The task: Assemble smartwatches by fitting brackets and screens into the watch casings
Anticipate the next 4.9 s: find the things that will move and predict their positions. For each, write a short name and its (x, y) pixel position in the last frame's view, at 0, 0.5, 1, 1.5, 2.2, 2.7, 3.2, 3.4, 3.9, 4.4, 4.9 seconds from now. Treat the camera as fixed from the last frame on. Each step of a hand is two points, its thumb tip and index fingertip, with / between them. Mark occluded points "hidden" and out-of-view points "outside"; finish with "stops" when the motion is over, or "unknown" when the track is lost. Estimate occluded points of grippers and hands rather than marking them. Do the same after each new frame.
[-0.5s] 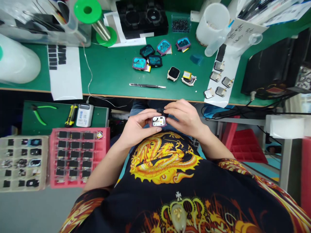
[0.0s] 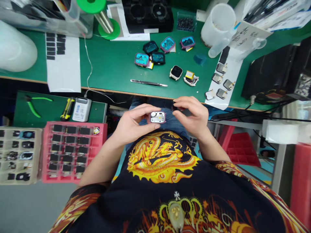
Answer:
purple smartwatch casing: (157, 117) (158, 115) (156, 116) (156, 116) (155, 116) (158, 113) (155, 115) (154, 115) (154, 116) (153, 117) (149, 118)
black smartwatch screen: (174, 107) (167, 109) (158, 112) (158, 113) (157, 113) (166, 111) (161, 112) (161, 113) (161, 114) (159, 115) (153, 117)
left hand: (160, 128)/(163, 111) (162, 125)/(163, 110) (162, 125)/(160, 112) (162, 125)/(160, 113) (162, 124)/(160, 111) (166, 121)/(162, 109) (162, 121)/(160, 109) (162, 122)/(159, 108) (163, 125)/(161, 109) (162, 126)/(160, 110) (159, 129)/(155, 107)
right hand: (172, 111)/(172, 107) (168, 115)/(169, 109) (163, 119)/(163, 114) (162, 118)/(163, 114) (162, 119)/(163, 114) (168, 119)/(174, 102) (164, 121)/(168, 106) (164, 121)/(165, 111) (164, 122)/(165, 115) (163, 122)/(162, 118) (159, 124)/(156, 120)

